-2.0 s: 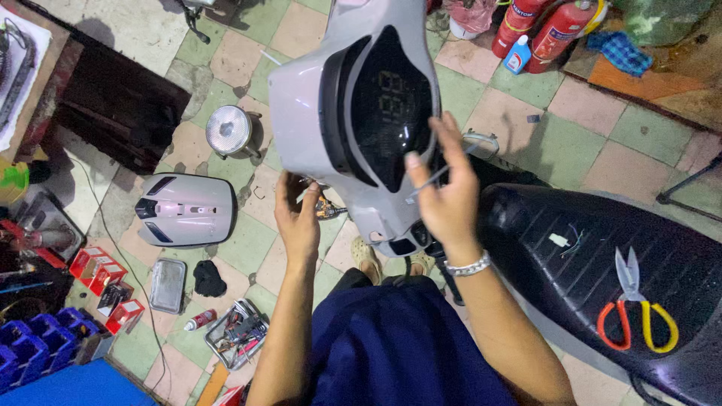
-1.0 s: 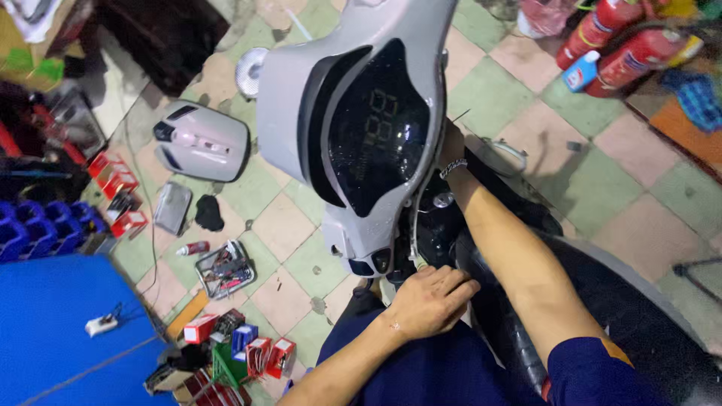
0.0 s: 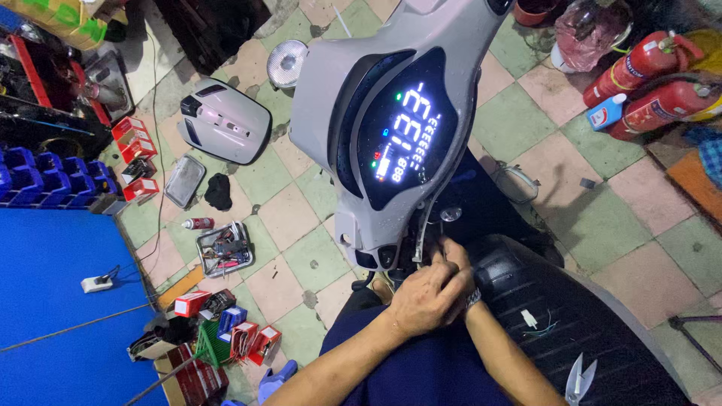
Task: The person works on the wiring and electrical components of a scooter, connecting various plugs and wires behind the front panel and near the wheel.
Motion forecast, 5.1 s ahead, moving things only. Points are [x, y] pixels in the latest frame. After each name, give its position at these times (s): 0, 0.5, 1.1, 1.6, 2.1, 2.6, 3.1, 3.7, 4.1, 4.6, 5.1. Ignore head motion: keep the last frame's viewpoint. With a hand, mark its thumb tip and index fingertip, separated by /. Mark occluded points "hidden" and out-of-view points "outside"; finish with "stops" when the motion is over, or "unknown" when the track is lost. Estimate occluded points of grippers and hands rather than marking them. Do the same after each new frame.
scooter front wheel with black tire: hidden hidden hidden hidden hidden hidden hidden [330, 96] [332, 93] [370, 120] [340, 90]
left hand: [460, 300]/[470, 272] [462, 293]/[467, 267] [465, 293]/[466, 273] [464, 293]/[465, 274] [461, 311]/[464, 292] [340, 312]/[340, 289] [239, 224]/[241, 215] [303, 134]/[304, 119] [340, 114]/[340, 92] [367, 122]/[370, 114] [320, 91]/[323, 90]
right hand: [429, 243]/[426, 247] [436, 236]/[440, 249] [433, 238]/[436, 253] [431, 239]/[430, 247] [431, 241]/[426, 243] [380, 268]/[371, 265] [304, 227]/[305, 227] [331, 139]/[335, 142] [344, 131]/[344, 132] [348, 149]/[350, 148] [336, 131]/[337, 135]

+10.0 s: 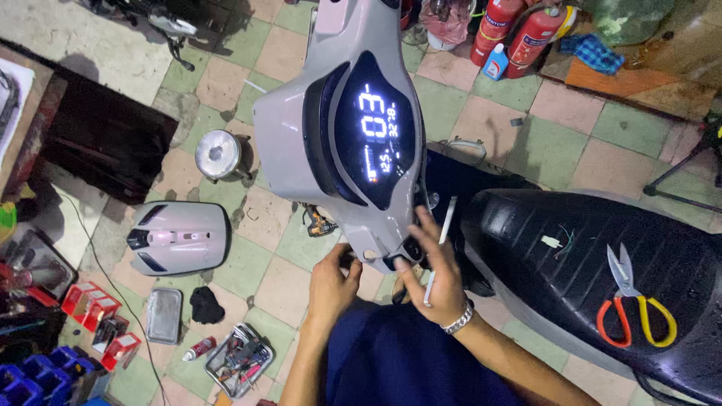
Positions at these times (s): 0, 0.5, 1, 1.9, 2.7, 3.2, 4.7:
long L-shaped metal wrench: [440, 248] [475, 269] [472, 271] [468, 267] hidden hidden [309, 203]
left hand: [360, 262]/[359, 248] [467, 323]/[442, 295] [474, 294]/[441, 281] [470, 284]/[409, 286] [439, 304]/[399, 290] [289, 334]/[283, 325] [286, 167]/[282, 159]
right hand: [400, 262]/[413, 226] [455, 254]/[447, 242] [446, 257]/[426, 275] [445, 263]/[436, 270] [445, 271]/[430, 283] [333, 305]/[332, 311] [315, 187]/[312, 190]

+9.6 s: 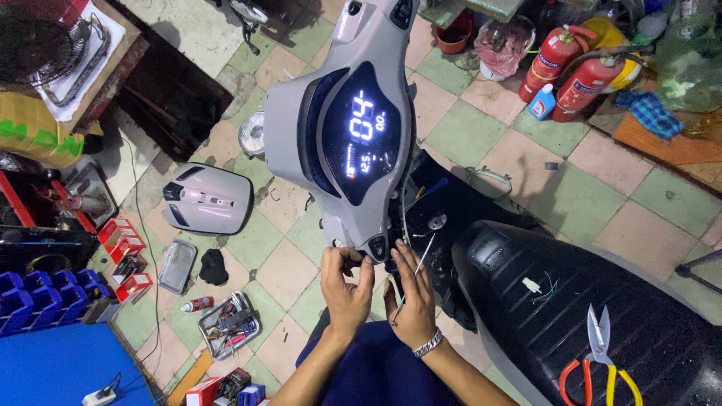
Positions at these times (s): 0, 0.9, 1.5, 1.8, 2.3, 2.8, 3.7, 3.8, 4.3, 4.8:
grey handlebar cover with digital speedometer: [345, 133] [345, 133] [345, 133] [345, 133] [345, 133] [345, 133] [493, 149] [502, 148] [487, 142] [482, 132]
long L-shaped metal wrench: [413, 277] [413, 278] [444, 295] [430, 309] [451, 257] hidden hidden hidden hidden hidden
black cable with white plug: hidden hidden hidden hidden hidden hidden [339, 177] [339, 177] [340, 178] [355, 168]
left hand: [367, 257]/[358, 259] [367, 258]/[358, 260] [357, 271]/[351, 266] [367, 325]/[367, 318] [349, 318]/[349, 313] [325, 284]/[325, 273] [534, 257]/[553, 215] [571, 241]/[577, 214] [333, 187]/[317, 169] [349, 178]/[344, 166]
right hand: [389, 280]/[397, 249] [389, 281]/[396, 249] [426, 267]/[436, 245] [426, 302]/[434, 290] [438, 272]/[446, 249] [445, 291]/[444, 284] [454, 194]/[453, 168] [474, 192]/[466, 168] [508, 224]/[489, 212] [429, 202]/[438, 177]

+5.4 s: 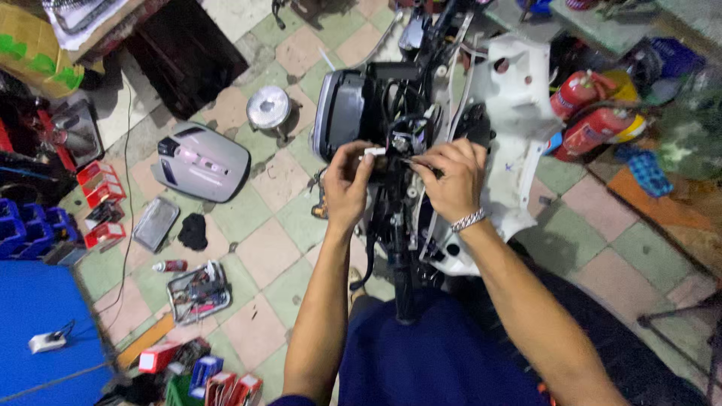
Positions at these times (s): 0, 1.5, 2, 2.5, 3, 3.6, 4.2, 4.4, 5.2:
black cable with white plug: [375, 151] [457, 81] [468, 119] [483, 125] [465, 166] [444, 214] hidden hidden hidden
left hand: [368, 151]/[370, 142] [386, 169]/[386, 158] [385, 176]/[386, 163] [328, 193]/[327, 184] [313, 222]/[312, 218] [308, 187]/[296, 183] [276, 125]/[277, 117] [317, 119]/[319, 110] unknown
right hand: [417, 159]/[419, 156] [448, 94]/[441, 94] [451, 121]/[457, 111] [459, 129]/[465, 120] [433, 157]/[444, 142] [363, 177]/[383, 168] [407, 186]/[415, 183] [404, 181]/[409, 177] [398, 150]/[404, 144]

